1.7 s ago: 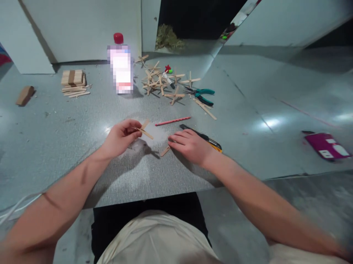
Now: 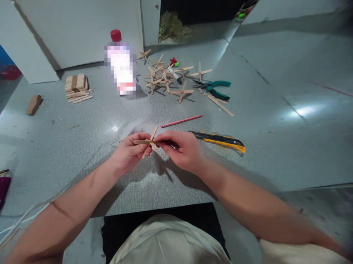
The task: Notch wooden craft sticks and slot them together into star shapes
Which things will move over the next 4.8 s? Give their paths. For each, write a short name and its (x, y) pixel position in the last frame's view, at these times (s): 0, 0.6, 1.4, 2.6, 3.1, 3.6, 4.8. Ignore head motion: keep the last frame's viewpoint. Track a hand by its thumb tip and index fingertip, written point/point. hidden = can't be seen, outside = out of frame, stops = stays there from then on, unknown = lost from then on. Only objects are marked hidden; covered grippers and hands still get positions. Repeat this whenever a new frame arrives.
wooden craft stick cross: (151, 142) (152, 144) (158, 152) (160, 151) (160, 149) (162, 152) (165, 161)
single wooden craft stick: (150, 142) (150, 144) (154, 152) (157, 153) (157, 150) (158, 153) (166, 168)
left hand: (151, 145)/(150, 140) (152, 146)/(150, 142) (156, 155)/(157, 148) (159, 156)/(158, 148) (157, 155)/(157, 147) (160, 157)/(157, 150) (161, 168)/(165, 159)
right hand: (159, 145)/(153, 145) (160, 147)/(154, 149) (167, 155)/(158, 159) (166, 155)/(165, 159) (167, 154)/(161, 154) (167, 152)/(162, 155) (165, 160)/(168, 162)

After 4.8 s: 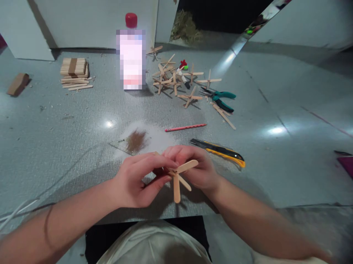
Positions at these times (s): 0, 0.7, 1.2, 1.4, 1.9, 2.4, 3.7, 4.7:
wooden craft stick cross: (176, 172) (173, 171) (168, 165) (168, 164) (168, 166) (168, 167) (168, 166) (164, 164)
single wooden craft stick: (176, 180) (174, 178) (178, 177) (177, 177) (177, 177) (176, 179) (169, 172) (164, 166)
left hand: (170, 180)/(178, 171) (169, 176)/(175, 172) (164, 173)/(172, 160) (165, 171)/(174, 159) (163, 172)/(169, 163) (168, 170)/(170, 165) (169, 170)/(171, 165) (171, 164)/(167, 157)

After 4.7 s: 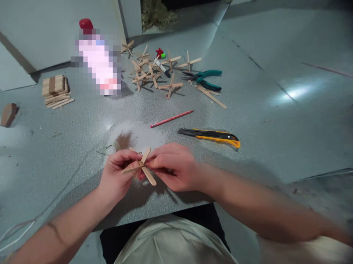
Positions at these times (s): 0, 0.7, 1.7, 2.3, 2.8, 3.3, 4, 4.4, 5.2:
wooden craft stick cross: (143, 165) (140, 162) (118, 137) (122, 133) stops
single wooden craft stick: (139, 168) (138, 164) (145, 150) (149, 151) (146, 151) (149, 152) (152, 150) stops
yellow and black utility knife: (211, 136) (211, 136) (211, 136) (212, 136) (224, 141) (218, 154) (220, 153) (199, 149) (194, 153)
left hand: (143, 165)/(139, 160) (137, 160)/(134, 155) (133, 151)/(138, 140) (144, 154)/(139, 158) (151, 161)/(159, 144) (152, 161)/(160, 144) (153, 162)/(162, 142) (152, 163)/(161, 142) (153, 158)/(161, 140)
right hand: (151, 169)/(148, 176) (154, 166)/(151, 169) (162, 151)/(158, 154) (210, 139)/(206, 130) (223, 145)/(210, 139) (194, 151)/(185, 146) (183, 151)/(173, 147) (166, 150)/(155, 147) (163, 150)/(154, 148)

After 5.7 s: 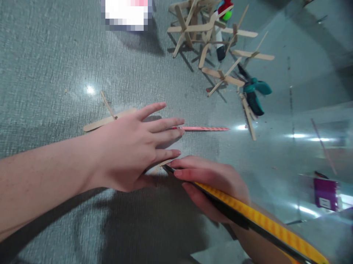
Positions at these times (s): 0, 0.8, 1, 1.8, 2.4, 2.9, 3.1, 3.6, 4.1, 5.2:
single wooden craft stick: (161, 165) (161, 165) (161, 165) (160, 165) (159, 168) (160, 166) (160, 166) (161, 170) (163, 175) (159, 174)
yellow and black utility knife: (245, 216) (241, 215) (236, 217) (227, 219) (245, 223) (242, 220) (233, 225) (272, 220) (304, 215) (268, 199)
left hand: (159, 179)/(177, 154) (160, 178)/(178, 154) (160, 180)/(178, 156) (161, 176)/(177, 155) (160, 181)/(176, 156) (164, 181)/(178, 155) (160, 179)/(177, 155) (159, 189)/(169, 155) (167, 162)/(162, 166) (161, 154)/(162, 162)
right hand: (184, 181)/(175, 182) (184, 182)/(174, 182) (182, 183)/(171, 182) (179, 187)/(170, 185) (185, 185)/(178, 186) (181, 182)/(174, 184) (181, 184)/(172, 185) (202, 184)/(197, 184) (215, 177)/(216, 177) (191, 180)/(184, 180)

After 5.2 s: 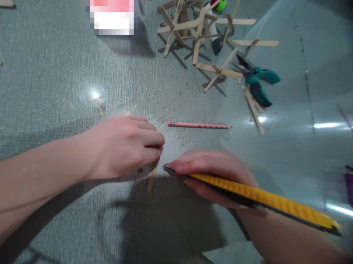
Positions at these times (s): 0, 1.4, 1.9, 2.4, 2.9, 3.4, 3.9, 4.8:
single wooden craft stick: (153, 173) (159, 166) (160, 166) (159, 166) (159, 165) (159, 165) (159, 165) (156, 170)
yellow and black utility knife: (254, 196) (236, 208) (230, 213) (227, 215) (224, 213) (221, 213) (221, 216) (248, 228)
left hand: (155, 154)/(158, 162) (150, 157)/(143, 165) (151, 155)/(145, 164) (152, 151)/(146, 163) (149, 149)/(144, 162) (149, 150)/(142, 162) (150, 150)/(144, 164) (150, 175)/(175, 162)
right hand: (185, 179)/(176, 179) (180, 178)/(171, 177) (179, 180)/(168, 177) (178, 181)/(170, 179) (179, 180)/(171, 179) (176, 180)/(168, 179) (175, 183)/(165, 180) (196, 197)/(183, 196)

